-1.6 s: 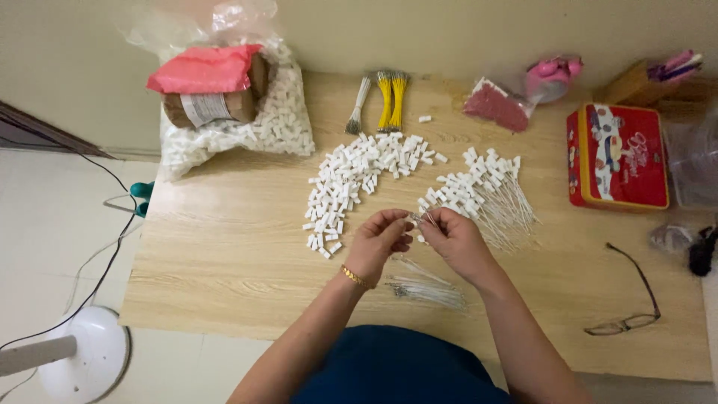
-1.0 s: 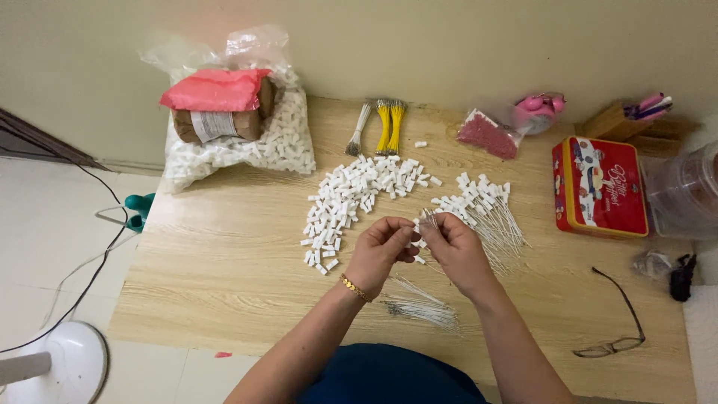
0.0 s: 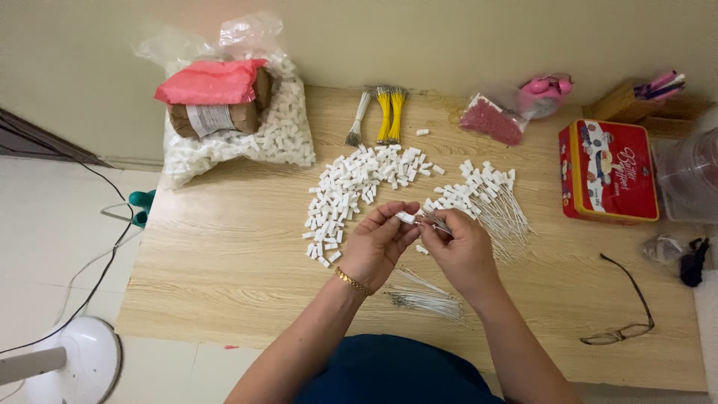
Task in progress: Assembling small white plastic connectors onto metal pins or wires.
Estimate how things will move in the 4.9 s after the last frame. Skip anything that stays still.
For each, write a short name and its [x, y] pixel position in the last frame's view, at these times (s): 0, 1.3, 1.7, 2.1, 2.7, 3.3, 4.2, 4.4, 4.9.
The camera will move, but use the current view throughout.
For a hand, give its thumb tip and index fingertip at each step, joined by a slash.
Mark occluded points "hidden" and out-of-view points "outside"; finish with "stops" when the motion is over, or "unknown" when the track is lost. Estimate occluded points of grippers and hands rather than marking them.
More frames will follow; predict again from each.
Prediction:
small white plastic connector: hidden hidden [355, 238] [405, 225] [413, 232] [413, 234] [396, 225] [398, 218] [407, 224]
left hand: [395, 217]/[399, 204] [341, 237]/[333, 235] [367, 240]/[361, 232] [407, 227]/[408, 218] [407, 224]/[409, 229] [405, 223]/[408, 230] [390, 213]/[395, 208] [385, 211]/[392, 205] [393, 218]/[397, 211]
right hand: [419, 229]/[422, 225] [443, 239]/[443, 241] [422, 239]/[422, 232] [420, 235]/[419, 231] [423, 228]/[421, 232] [421, 232]/[419, 234] [423, 236]/[424, 236] [419, 241]/[420, 238] [415, 236]/[420, 229]

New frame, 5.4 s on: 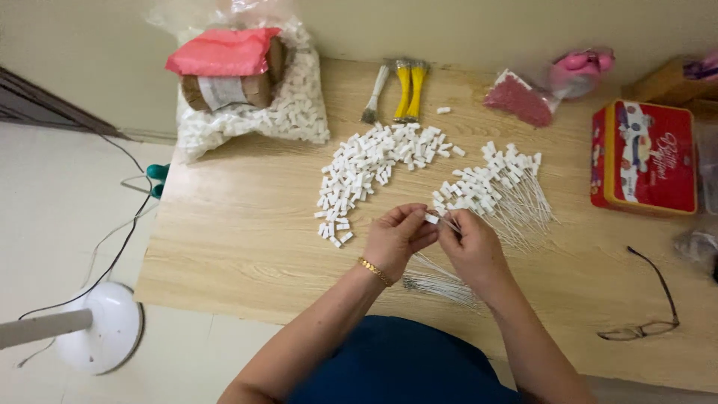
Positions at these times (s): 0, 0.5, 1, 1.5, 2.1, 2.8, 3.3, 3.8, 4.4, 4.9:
bunch of thin white wires: [452, 226] [465, 225] [460, 216] [446, 214] [466, 215] [458, 218] [456, 215] [455, 217] [453, 235] [465, 213]
small white plastic connector: hidden hidden [411, 211] [426, 212] [422, 210] [420, 212] [424, 209] [429, 212] [431, 231] hidden
left hand: [419, 212]/[420, 208] [346, 241]/[341, 233] [410, 215]/[410, 205] [426, 215]/[426, 209] [420, 210]/[421, 200] [416, 212]/[420, 199] [417, 210]/[419, 199] [420, 212]/[422, 202] [382, 238]/[383, 222] [342, 239]/[340, 233]
right hand: [440, 229]/[443, 227] [461, 228]/[460, 231] [442, 218]/[446, 208] [440, 221]/[441, 220] [446, 220]/[445, 218] [442, 222]/[442, 220] [449, 219]/[449, 219] [442, 221]/[443, 219] [442, 239]/[441, 238] [456, 220]/[458, 199]

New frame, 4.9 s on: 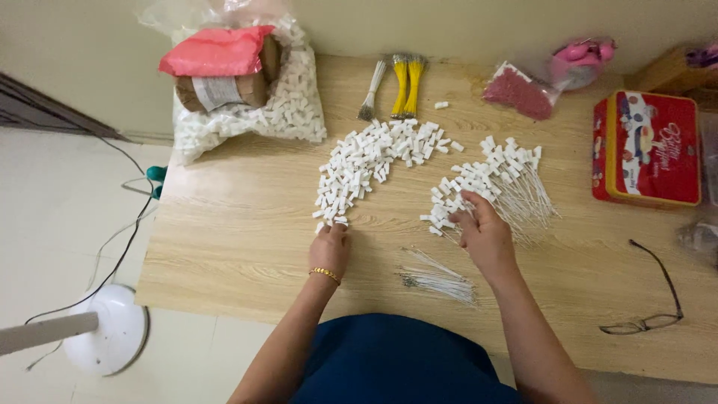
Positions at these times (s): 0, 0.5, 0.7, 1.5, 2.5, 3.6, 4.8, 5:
bunch of thin white wires: [470, 210] [467, 216] [468, 216] [460, 211] [468, 209] [453, 215] [471, 218] [478, 216]
left hand: [345, 237]/[344, 231] [413, 196]/[420, 186] [418, 195]/[417, 185] [418, 202]/[415, 192] [412, 198]/[409, 187] [424, 207]/[421, 197] [369, 230]/[373, 229] [373, 229]/[374, 226]
right hand: [461, 216]/[462, 196] [448, 218]/[446, 210] [450, 220]/[449, 212] [447, 210]/[445, 213] [460, 213]/[464, 213] [447, 218]/[446, 219] [463, 222]/[462, 217] [471, 222]/[468, 217]

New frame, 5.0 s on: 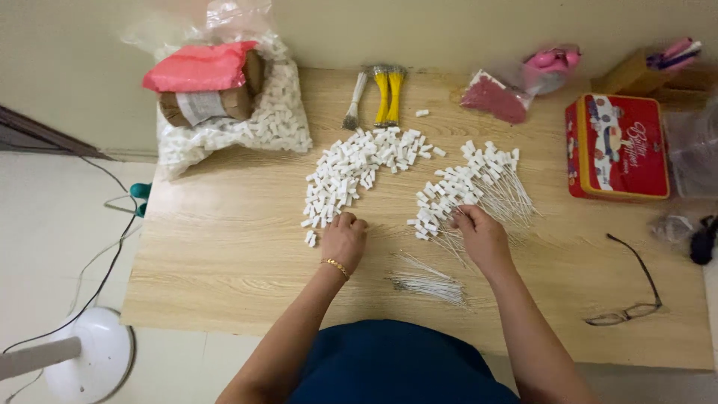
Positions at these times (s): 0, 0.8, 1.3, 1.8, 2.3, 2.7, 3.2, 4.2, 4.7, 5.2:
bunch of thin white wires: [462, 213] [452, 208] [448, 213] [449, 207] [444, 210] [443, 214] [439, 217] [432, 212] [443, 212] [444, 212]
small white plastic connector: hidden [410, 197] [416, 200] [417, 204] [419, 208] [417, 206] [419, 213] hidden hidden hidden
small white plastic connector: hidden [348, 229] [348, 229] [348, 229] [348, 229] [348, 229] [348, 229] [395, 207] [410, 200] [415, 203]
left hand: [362, 231]/[363, 229] [409, 197]/[407, 188] [418, 207]/[418, 188] [406, 201]/[416, 197] [404, 198]/[419, 201] [401, 194]/[414, 201] [407, 202]/[415, 209] [393, 205]/[394, 192] [400, 199]/[399, 189] [408, 205]/[406, 194]
right hand: [456, 218]/[452, 215] [436, 215]/[439, 208] [435, 218]/[434, 215] [440, 214]/[441, 206] [437, 215]/[435, 210] [435, 219]/[433, 212] [434, 222]/[433, 216] [427, 217]/[425, 213] [435, 215]/[433, 214] [432, 214]/[433, 217]

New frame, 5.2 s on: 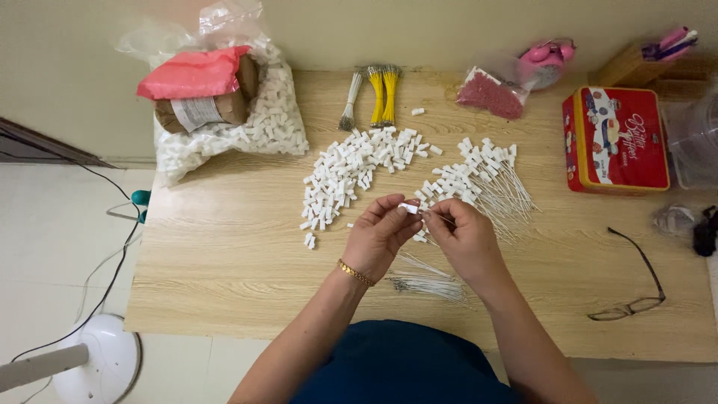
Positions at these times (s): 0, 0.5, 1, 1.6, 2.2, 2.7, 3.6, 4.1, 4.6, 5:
bunch of thin white wires: [438, 215] [435, 216] [428, 230] [427, 221] [429, 220] [425, 221] [429, 222] [452, 218] [431, 210] [422, 217]
small white plastic connector: [408, 208] [410, 210] [411, 226] [408, 217] [409, 220] [409, 220] [413, 218] hidden hidden hidden
small white plastic connector: [350, 226] [350, 226] [350, 226] [350, 226] [350, 226] [350, 226] [350, 226] [367, 215] [381, 206] [398, 203]
left hand: [402, 209]/[400, 198] [404, 212]/[402, 202] [405, 229]/[403, 222] [405, 221]/[401, 212] [406, 223]/[404, 214] [405, 223]/[402, 214] [405, 216]/[403, 210] [355, 236]/[356, 226] [382, 209]/[376, 194] [388, 198]/[393, 187]
right hand: [425, 218]/[427, 221] [425, 217]/[426, 221] [422, 235]/[425, 240] [421, 227]/[423, 227] [425, 226]/[424, 228] [421, 225]/[422, 230] [422, 225]/[422, 228] [451, 222]/[448, 217] [424, 214]/[424, 208] [425, 216]/[423, 216]

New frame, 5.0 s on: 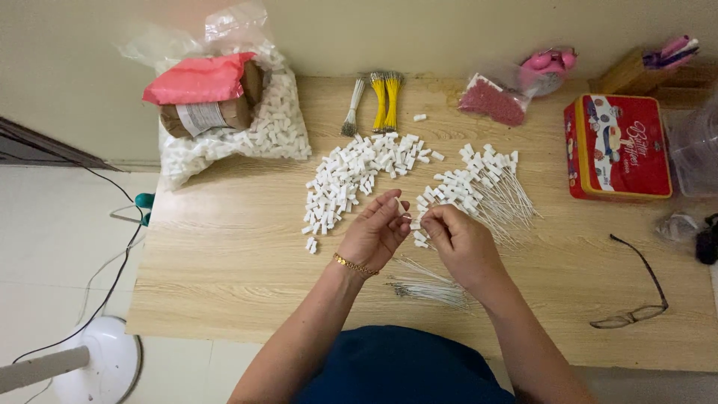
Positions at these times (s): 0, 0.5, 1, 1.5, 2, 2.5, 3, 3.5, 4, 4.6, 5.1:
small white plastic connector: hidden hidden hidden hidden hidden hidden [315, 241] [324, 244] [355, 237] [408, 226] [400, 221]
bunch of thin white wires: hidden hidden hidden hidden hidden hidden [405, 257] [435, 232] [421, 231] [428, 225] [439, 226]
left hand: [391, 201]/[396, 191] [403, 212]/[403, 191] [399, 206]/[400, 197] [406, 210]/[404, 203] [411, 215]/[405, 210] [343, 220]/[332, 210] [324, 248]/[310, 243] [328, 248]/[320, 242] [377, 232]/[375, 221] [403, 226]/[405, 223] [390, 217]/[394, 209]
right hand: [428, 220]/[426, 220] [431, 219]/[432, 215] [426, 218]/[427, 220] [425, 219]/[425, 219] [421, 226]/[424, 230] [446, 230]/[446, 220] [409, 262]/[417, 258] [426, 238]/[428, 235] [414, 241]/[414, 239] [416, 236]/[415, 228] [422, 235]/[421, 233]

